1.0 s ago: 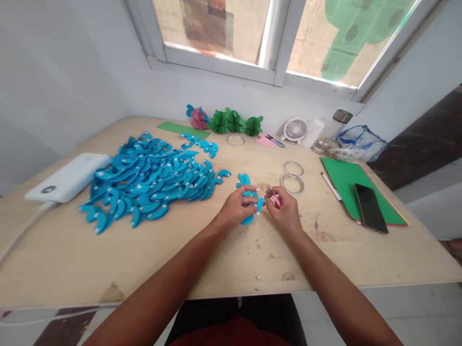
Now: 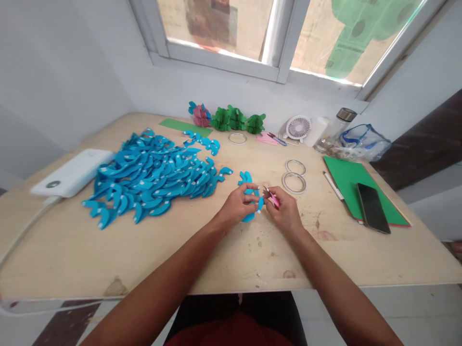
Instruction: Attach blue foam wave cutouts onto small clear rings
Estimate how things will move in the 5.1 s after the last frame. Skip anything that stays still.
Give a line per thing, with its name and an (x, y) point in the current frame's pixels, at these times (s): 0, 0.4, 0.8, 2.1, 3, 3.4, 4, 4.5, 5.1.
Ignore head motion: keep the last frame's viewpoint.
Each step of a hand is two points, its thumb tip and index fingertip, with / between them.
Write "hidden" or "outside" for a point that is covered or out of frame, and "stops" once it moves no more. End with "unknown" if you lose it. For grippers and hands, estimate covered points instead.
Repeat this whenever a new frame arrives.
joined blue wave cutout piece: (257, 208) (256, 208) (257, 207) (256, 208) (255, 208) (257, 206) (258, 207) (256, 198) (257, 197)
left hand: (263, 208)/(259, 191) (262, 207)/(258, 191) (262, 207)/(258, 190) (262, 207)/(259, 190) (259, 207)/(257, 189) (261, 207)/(258, 190) (265, 206)/(261, 190) (260, 198)/(252, 185) (261, 197)/(253, 185)
right hand: (268, 201)/(264, 196) (268, 202)/(262, 198) (267, 202)/(261, 198) (268, 203)/(262, 197) (268, 205)/(259, 199) (271, 201)/(265, 195) (265, 199)/(267, 188) stops

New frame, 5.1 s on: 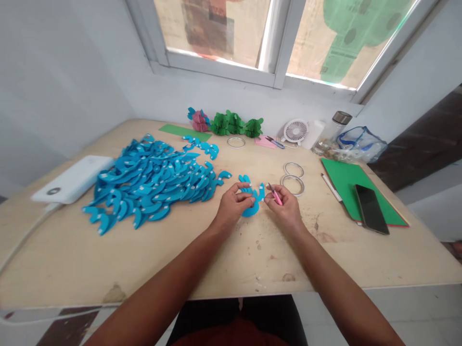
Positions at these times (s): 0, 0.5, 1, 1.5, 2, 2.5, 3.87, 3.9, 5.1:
pink thread snips: (276, 195) (276, 195) (275, 194) (277, 194) (277, 195) (277, 195) (277, 194) (277, 194) (266, 204)

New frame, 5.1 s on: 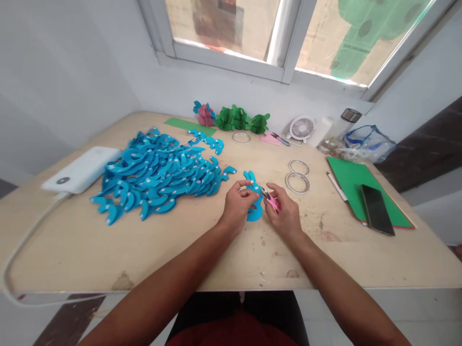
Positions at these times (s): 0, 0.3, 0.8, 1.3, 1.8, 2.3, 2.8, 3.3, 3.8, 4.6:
pink thread snips: (271, 201) (272, 201) (276, 196) (279, 193) (285, 191) (286, 190) (275, 198) stops
joined blue wave cutout piece: (257, 203) (257, 202) (258, 200) (263, 202) (269, 201) (262, 195) stops
right hand: (269, 203)/(266, 187) (270, 203)/(268, 187) (267, 199)/(269, 185) (270, 195)/(273, 182) (276, 192)/(280, 181) (277, 191)/(279, 180) (269, 200)/(270, 184) stops

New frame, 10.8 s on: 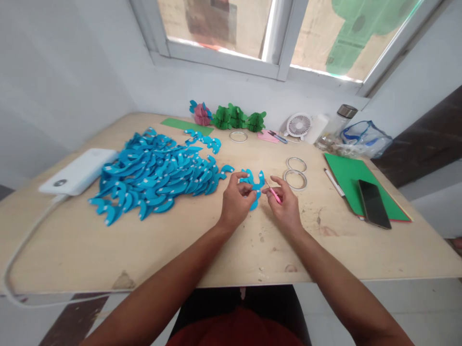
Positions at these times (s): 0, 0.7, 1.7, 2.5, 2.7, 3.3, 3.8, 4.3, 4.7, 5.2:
pink thread snips: (274, 193) (275, 193) (271, 197) (267, 199) (267, 199) (271, 194) (270, 197) (264, 201) (270, 196) (270, 195)
right hand: (268, 195)/(270, 179) (270, 194)/(270, 178) (267, 199)/(266, 179) (264, 201)/(261, 178) (263, 202)/(260, 180) (267, 196)/(267, 178) (265, 199)/(265, 178) (262, 203)/(259, 180) (265, 198)/(264, 179) (265, 197)/(265, 179)

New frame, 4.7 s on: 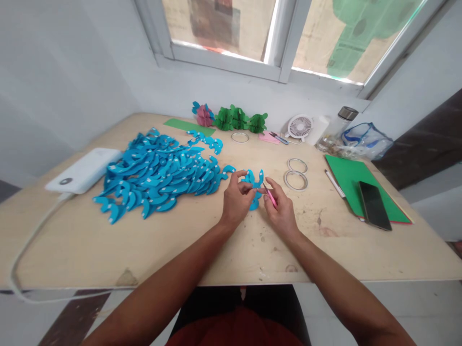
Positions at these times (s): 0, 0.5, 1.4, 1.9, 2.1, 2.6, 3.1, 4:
right hand: (266, 198)/(265, 179) (266, 197)/(266, 179) (266, 193)/(269, 177) (267, 195)/(275, 173) stops

